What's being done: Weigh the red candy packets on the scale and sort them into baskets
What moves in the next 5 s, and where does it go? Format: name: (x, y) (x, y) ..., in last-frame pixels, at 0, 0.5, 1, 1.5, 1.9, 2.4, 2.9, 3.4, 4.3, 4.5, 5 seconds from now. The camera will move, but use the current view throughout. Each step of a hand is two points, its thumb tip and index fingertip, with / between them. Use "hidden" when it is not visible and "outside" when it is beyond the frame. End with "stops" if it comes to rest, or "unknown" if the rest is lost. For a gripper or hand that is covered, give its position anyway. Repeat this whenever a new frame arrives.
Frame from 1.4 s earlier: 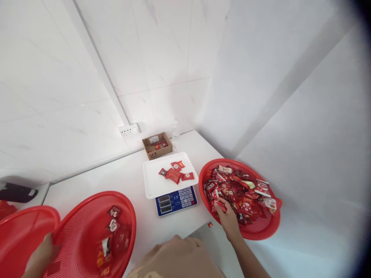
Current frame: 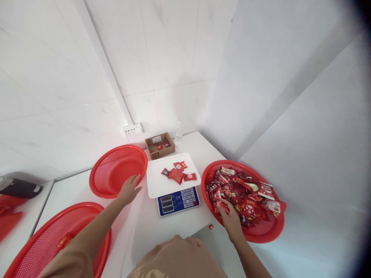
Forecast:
orange-red candy packet: (176, 176) (166, 172) (155, 168) (132, 181) stops
red candy packet with round white logo: (178, 166) (178, 166) (178, 166) (178, 166) (181, 165) (187, 168) (191, 167) (191, 172) hidden hidden hidden
red candy packet with round white logo: (190, 177) (190, 177) (190, 177) (190, 177) (190, 177) (190, 177) (196, 178) (191, 175) (138, 178) stops
red candy packet with white lettering: (223, 206) (223, 206) (225, 205) (225, 203) (224, 201) (226, 201) (225, 201) (225, 202) (180, 163) stops
left hand: (141, 185)/(140, 176) (184, 180)/(179, 169) (153, 171)/(156, 165) (162, 176)/(161, 169) (178, 165)/(176, 159) (185, 168)/(187, 167) (197, 179)/(196, 170) (189, 178)/(190, 175) (135, 187)/(133, 186) unknown
right hand: (218, 203)/(219, 200) (219, 202)/(220, 200) (220, 202)/(220, 200) (219, 202)/(220, 200) (220, 201)/(220, 200) (220, 202)/(220, 199) (220, 202)/(220, 199) (220, 202)/(220, 199) (189, 183)/(193, 167) (214, 188)/(216, 177) (229, 198)/(229, 187)

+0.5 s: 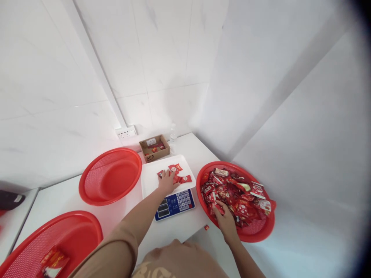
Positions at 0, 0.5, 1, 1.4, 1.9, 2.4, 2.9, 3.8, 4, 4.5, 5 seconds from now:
orange-red candy packet: (161, 176) (149, 172) (124, 186) stops
red candy packet with round white logo: (173, 168) (173, 168) (173, 168) (176, 168) (183, 170) (186, 170) (186, 175) hidden hidden hidden hidden
red candy packet with round white logo: (185, 179) (185, 179) (185, 179) (185, 179) (185, 179) (191, 181) (186, 178) (131, 183) stops
red candy packet with white lettering: (218, 208) (219, 207) (219, 206) (219, 205) (220, 204) (219, 204) (220, 205) (174, 166) stops
left hand: (179, 183)/(174, 172) (148, 175)/(150, 169) (157, 179)/(156, 173) (173, 168)/(171, 162) (180, 170)/(182, 170) (193, 182)/(191, 172) (184, 181)/(185, 177) (129, 192)/(127, 191) unknown
right hand: (214, 204)/(215, 201) (215, 204)/(215, 201) (214, 204)/(215, 201) (215, 203)/(215, 201) (215, 204)/(215, 201) (215, 204)/(215, 201) (215, 204)/(215, 201) (184, 186)/(188, 169) (209, 190)/(211, 178) (223, 199)/(223, 187) (232, 189)/(232, 186)

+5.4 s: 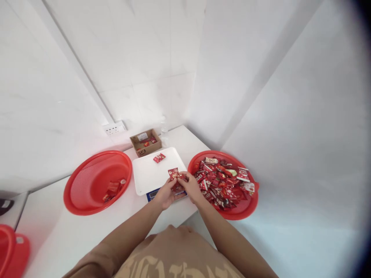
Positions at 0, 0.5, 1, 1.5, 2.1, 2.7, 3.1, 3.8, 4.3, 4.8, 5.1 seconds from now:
flat red candy packet with gold emblem: (177, 186) (152, 176) (151, 187) (155, 192) (154, 194) (154, 195) (151, 199) (149, 199) (150, 199) (152, 197) (149, 190)
red candy packet with white spots: hidden hidden hidden hidden hidden (206, 169) (163, 166) (161, 170) stops
flat red candy packet: hidden hidden hidden hidden hidden (206, 184) (167, 177) (171, 168) (170, 161) stops
left hand: (178, 179)/(179, 177) (154, 177)/(156, 176) (147, 182)/(155, 184) (153, 186)/(158, 190) (154, 188)/(157, 191) (152, 190)/(156, 193) (149, 192)/(153, 195) (147, 192)/(151, 195) (148, 191)/(152, 195) (149, 192)/(154, 195) (147, 187)/(149, 188)
right hand: (178, 178)/(178, 174) (176, 177)/(176, 172) (216, 188)/(216, 179) (219, 194)/(225, 183) (226, 183)/(225, 181) (208, 175)/(210, 168) (164, 168)/(165, 161) (169, 159)/(169, 158) unknown

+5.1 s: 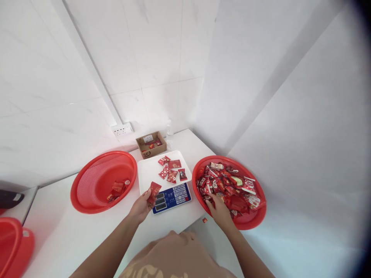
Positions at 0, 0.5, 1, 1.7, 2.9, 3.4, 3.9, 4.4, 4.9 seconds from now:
red plastic basket: (104, 181) (104, 181) (104, 181) (104, 181) hidden (40, 224) stops
red plastic basket: (9, 246) (9, 246) (9, 246) (9, 246) (9, 246) (80, 196) (98, 183) stops
flat red candy packet with gold emblem: (154, 192) (157, 173) (156, 174) (156, 174) (156, 174) (156, 174) (156, 174) (155, 173) (135, 167)
red candy packet with white spots: (165, 172) (165, 172) (165, 172) (165, 172) (165, 172) (165, 172) (165, 172) (166, 171) (134, 168)
left hand: (152, 189)/(154, 190) (158, 175)/(156, 170) (176, 192)/(178, 183) (176, 195)/(176, 183) unknown
right hand: (207, 199)/(206, 194) (208, 205)/(206, 200) (208, 205)/(205, 202) stops

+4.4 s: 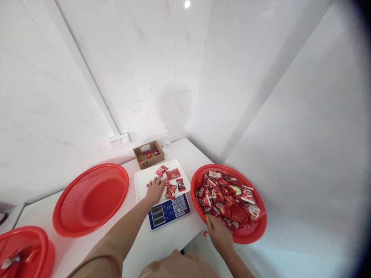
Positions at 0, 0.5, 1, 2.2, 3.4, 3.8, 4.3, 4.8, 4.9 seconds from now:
red candy packet with white lettering: (162, 171) (162, 171) (162, 171) (142, 169) hidden hidden hidden hidden hidden
red candy packet with gold pattern: (171, 192) (171, 192) (171, 192) (171, 192) hidden (172, 183) (141, 195) (107, 208) (107, 208)
flat red candy packet with gold emblem: (152, 184) (133, 179) (107, 203) (107, 203) hidden hidden hidden hidden hidden
red candy packet with white spots: (165, 182) (131, 180) (98, 202) stops
flat red candy packet: (173, 175) (173, 175) (173, 175) (143, 168) hidden hidden hidden hidden hidden
small red and black candy packet: (181, 185) (181, 185) (181, 185) (181, 185) (184, 182) (173, 180) (123, 189) stops
left hand: (163, 187)/(166, 179) (129, 186)/(135, 178) (149, 182)/(145, 172) (140, 174)/(142, 172) (187, 189)/(188, 181) (170, 186)/(173, 183) (114, 193)/(109, 191) (149, 198)/(149, 191) (158, 202)/(157, 194)
right hand: (208, 218)/(205, 216) (208, 218)/(205, 216) (208, 219)/(205, 216) (208, 218)/(205, 216) (208, 217)/(205, 215) (209, 218)/(205, 216) (208, 216)/(205, 214) (212, 213)/(211, 200) (216, 210)/(212, 201)

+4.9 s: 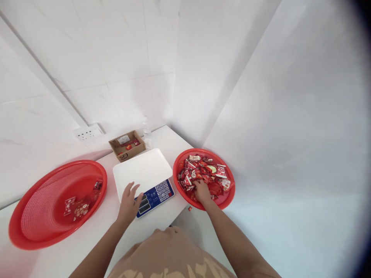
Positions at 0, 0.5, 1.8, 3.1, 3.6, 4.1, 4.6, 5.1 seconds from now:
dark red printed candy packet: hidden hidden (135, 197) (145, 206) (142, 210) (142, 207) stops
left hand: (140, 193)/(139, 186) (144, 198)/(145, 193) (137, 191)/(138, 192) (149, 201)/(148, 201) (145, 203)/(145, 204) stops
right hand: (196, 190)/(193, 182) (195, 182)/(197, 181) (156, 165)/(157, 163) (194, 193)/(196, 179) (197, 183)/(198, 175) (198, 179)/(200, 175) (195, 177)/(195, 175) (193, 175)/(193, 174)

